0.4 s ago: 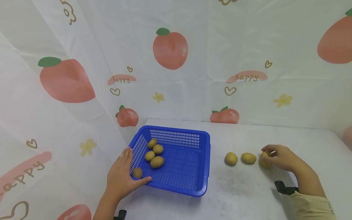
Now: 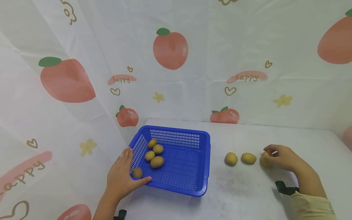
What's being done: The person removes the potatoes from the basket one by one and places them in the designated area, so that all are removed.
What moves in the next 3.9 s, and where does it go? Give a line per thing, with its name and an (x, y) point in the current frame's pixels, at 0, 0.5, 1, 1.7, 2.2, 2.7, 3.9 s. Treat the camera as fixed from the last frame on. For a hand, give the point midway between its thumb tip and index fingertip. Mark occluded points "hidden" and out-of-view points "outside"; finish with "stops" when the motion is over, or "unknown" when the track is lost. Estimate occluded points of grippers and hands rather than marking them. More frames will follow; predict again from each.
right hand: (265, 155) (266, 155) (266, 156) (265, 156) (266, 156) (254, 147) (156, 133)

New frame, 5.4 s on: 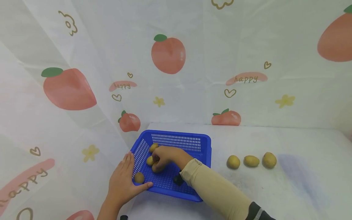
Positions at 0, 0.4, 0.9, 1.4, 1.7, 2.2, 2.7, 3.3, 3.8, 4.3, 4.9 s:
large oblong potato: (157, 167) (157, 166) (158, 169) (159, 169) (159, 169) (158, 169) (151, 158) (180, 143) (223, 148) (251, 148) (270, 144)
right hand: (153, 169) (153, 169) (154, 171) (155, 173) (155, 173) (155, 172) (146, 161) (177, 146) (223, 151) (251, 152) (270, 147)

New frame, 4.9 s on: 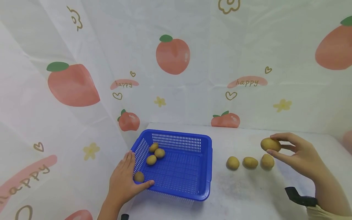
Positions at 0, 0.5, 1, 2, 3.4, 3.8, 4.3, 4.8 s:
large oblong potato: (271, 145) (281, 147) (284, 151) (288, 160) (288, 166) stops
right hand: (271, 148) (280, 148) (283, 152) (285, 161) (286, 165) (285, 164) (287, 163) (288, 161)

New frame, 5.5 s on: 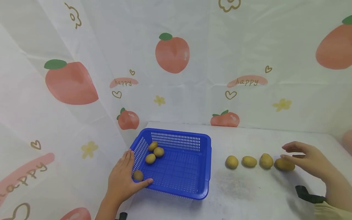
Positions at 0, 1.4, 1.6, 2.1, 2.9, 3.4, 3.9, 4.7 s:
right hand: (283, 154) (171, 124) (157, 129) (144, 145) (152, 147) (153, 150) stops

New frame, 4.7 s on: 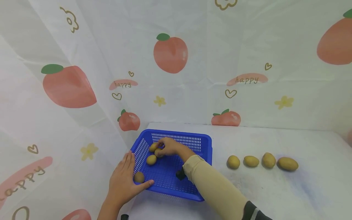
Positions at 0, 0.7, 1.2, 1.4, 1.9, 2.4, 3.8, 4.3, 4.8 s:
round yellow potato: (159, 153) (159, 154) (159, 155) (159, 155) (160, 156) (160, 157) (161, 142) (187, 145) (209, 148)
right hand: (154, 152) (155, 154) (155, 155) (156, 156) (156, 157) (156, 158) (158, 144) (186, 147) (210, 152)

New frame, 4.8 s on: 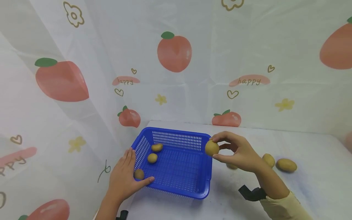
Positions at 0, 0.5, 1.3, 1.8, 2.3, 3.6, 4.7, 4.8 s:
round yellow potato: (212, 148) (222, 156) (235, 171) (235, 174) (235, 176) (230, 175) hidden hidden
right hand: (212, 152) (222, 159) (233, 174) (233, 176) (233, 178) (228, 168) (177, 141) (171, 140)

